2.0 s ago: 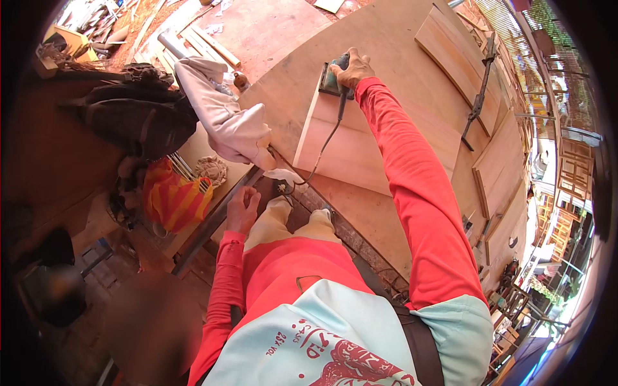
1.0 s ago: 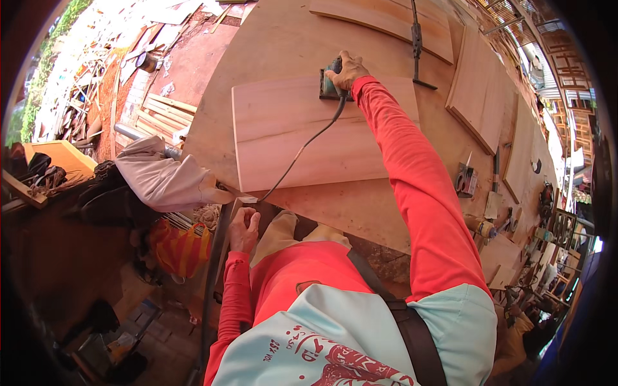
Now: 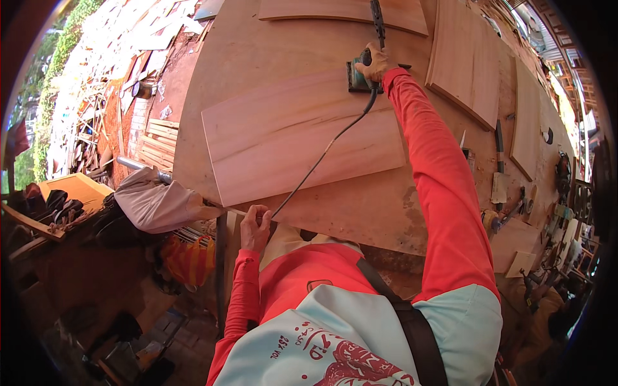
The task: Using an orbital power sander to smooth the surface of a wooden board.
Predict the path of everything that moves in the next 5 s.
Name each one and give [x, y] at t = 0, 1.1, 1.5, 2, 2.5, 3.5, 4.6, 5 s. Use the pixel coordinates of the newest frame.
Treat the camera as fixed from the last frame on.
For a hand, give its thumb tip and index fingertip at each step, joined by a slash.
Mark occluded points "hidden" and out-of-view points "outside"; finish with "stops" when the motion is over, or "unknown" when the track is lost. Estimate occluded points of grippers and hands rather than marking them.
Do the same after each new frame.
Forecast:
green orbital power sander: [362, 74] [350, 93] [379, 87] [364, 72] [374, 81] [392, 118] [404, 167] [396, 144]
left hand: [268, 212]/[266, 211] [356, 91]/[348, 65] [383, 85]/[379, 61] [365, 72]/[369, 47] [374, 79]/[381, 56] [391, 118]/[403, 95] [401, 168]/[414, 147] [396, 144]/[406, 119]
right hand: [356, 67]/[369, 48] [379, 198]/[376, 202] [382, 238]/[378, 242] [390, 246]/[385, 250] [384, 242]/[379, 246] [376, 250]/[371, 253] [364, 265]/[359, 266] [373, 275]/[368, 276]

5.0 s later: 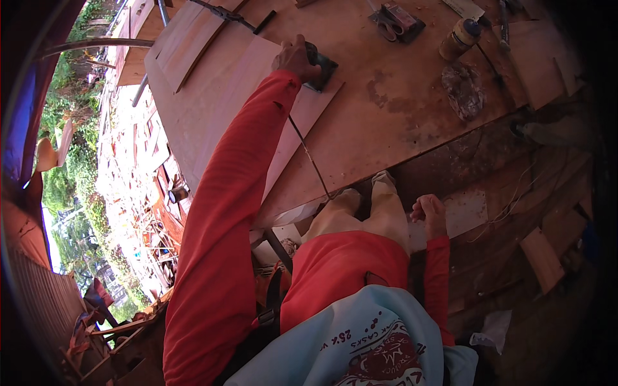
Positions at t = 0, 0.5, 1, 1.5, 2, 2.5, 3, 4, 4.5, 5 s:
green orbital power sander: [318, 68] [299, 60] [335, 71] [325, 74] [323, 70] [340, 79] [323, 71] [339, 78] [306, 61] [274, 46]
left hand: [316, 68]/[303, 44] [297, 58]/[281, 37] [333, 72]/[321, 48] [325, 75]/[311, 51] [322, 69]/[305, 47] [342, 81]/[328, 55] [322, 73]/[306, 49] [339, 82]/[325, 56] [306, 61]/[289, 39] [274, 42]/[257, 25]
right hand: [423, 197]/[420, 202] [416, 204]/[412, 209] [418, 202]/[415, 205] [425, 235]/[423, 239] [418, 247]/[416, 252] [426, 233]/[426, 237] [426, 237]/[425, 241] [423, 235]/[424, 241] [400, 259]/[397, 263] [394, 260]/[394, 263]

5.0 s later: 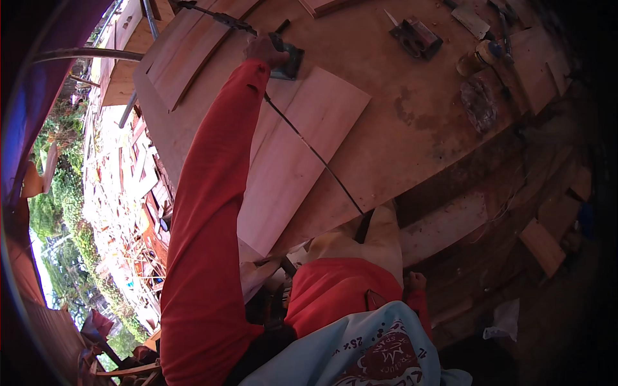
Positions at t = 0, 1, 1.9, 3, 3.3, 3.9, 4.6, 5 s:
green orbital power sander: [285, 59] [280, 113] [276, 63] [295, 74] [334, 85] [326, 112] [318, 107] [375, 111]
left hand: [285, 55]/[265, 36] [283, 113]/[259, 94] [274, 58]/[250, 41] [296, 68]/[272, 51] [338, 87]/[316, 64] [345, 115]/[321, 93] [318, 106]/[293, 85] [376, 120]/[358, 93]
right hand: [410, 271]/[410, 273] [358, 140]/[363, 115] [366, 160]/[362, 130] [418, 232]/[418, 226] [427, 228]/[427, 222] [436, 211]/[435, 206] [429, 224]/[429, 219] [432, 223]/[431, 219]

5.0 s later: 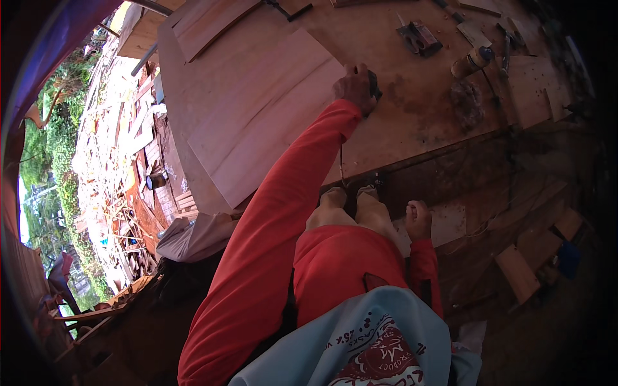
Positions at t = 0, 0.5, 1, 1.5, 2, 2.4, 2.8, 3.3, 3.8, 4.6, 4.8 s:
green orbital power sander: [371, 89] [345, 87] [319, 44] [276, 47] [234, 90] [283, 100] [322, 91] [335, 81] [310, 97] [269, 139] [265, 147]
left hand: [371, 96]/[359, 71] [348, 90]/[332, 65] [319, 37]/[299, 18] [276, 39]/[256, 26] [241, 82]/[213, 69] [283, 97]/[263, 79] [322, 88]/[309, 66] [339, 76]/[323, 55] [312, 92]/[294, 76] [268, 139]/[254, 122] [265, 148]/[254, 127]
right hand: [410, 207]/[410, 203] [414, 228]/[415, 227] [395, 270]/[395, 270] [387, 265]/[387, 264] [404, 249]/[401, 249] [410, 246]/[407, 245] [409, 244]/[407, 245] [407, 257]/[405, 256] [412, 247]/[410, 246] [409, 239]/[407, 239] [407, 239]/[405, 239]

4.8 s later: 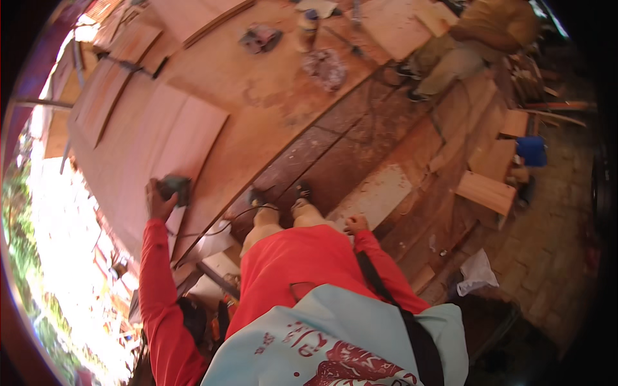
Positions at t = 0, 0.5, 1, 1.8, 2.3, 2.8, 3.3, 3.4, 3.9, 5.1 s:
green orbital power sander: [174, 190] [204, 153] [206, 130] [219, 117] [196, 154] [211, 133] [222, 110] [223, 110] [211, 126] [181, 192]
left hand: [175, 191]/[159, 177] [202, 159]/[186, 143] [207, 131]/[193, 113] [218, 119]/[203, 100] [198, 157]/[182, 140] [211, 135]/[195, 119] [221, 110]/[208, 91] [224, 109]/[210, 90] [209, 126]/[195, 111] [183, 193]/[164, 185]
right hand: [348, 219]/[346, 220] [355, 220]/[354, 222] [350, 229]/[348, 230] [351, 236]/[350, 238] [352, 225]/[351, 227] [351, 226]/[350, 227] [347, 237]/[346, 238] [349, 241]/[348, 242] [353, 232]/[351, 233] [349, 222]/[348, 223]

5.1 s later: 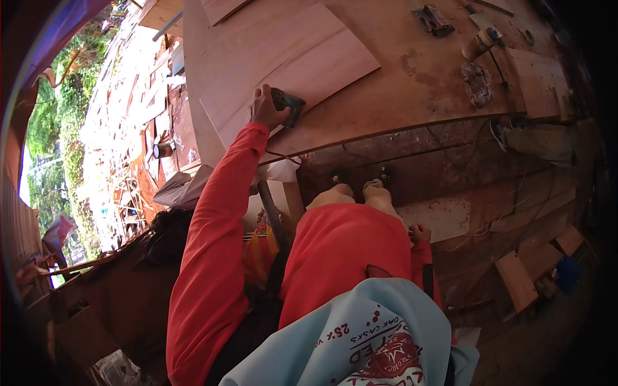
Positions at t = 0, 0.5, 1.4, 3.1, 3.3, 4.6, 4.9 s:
green orbital power sander: [286, 106] [256, 125] [225, 157] [287, 97] [315, 90] [329, 81] [299, 95]
left hand: [287, 108]/[272, 90] [257, 124]/[235, 115] [222, 152]/[210, 153] [288, 97]/[273, 78] [315, 90]/[301, 70] [329, 82]/[321, 59] [300, 96]/[288, 78]
right hand: [413, 224]/[410, 225] [412, 218]/[410, 219] [403, 214]/[402, 214] [414, 222]/[410, 223] [419, 229]/[416, 229] [403, 222]/[401, 222] [412, 214]/[409, 214]

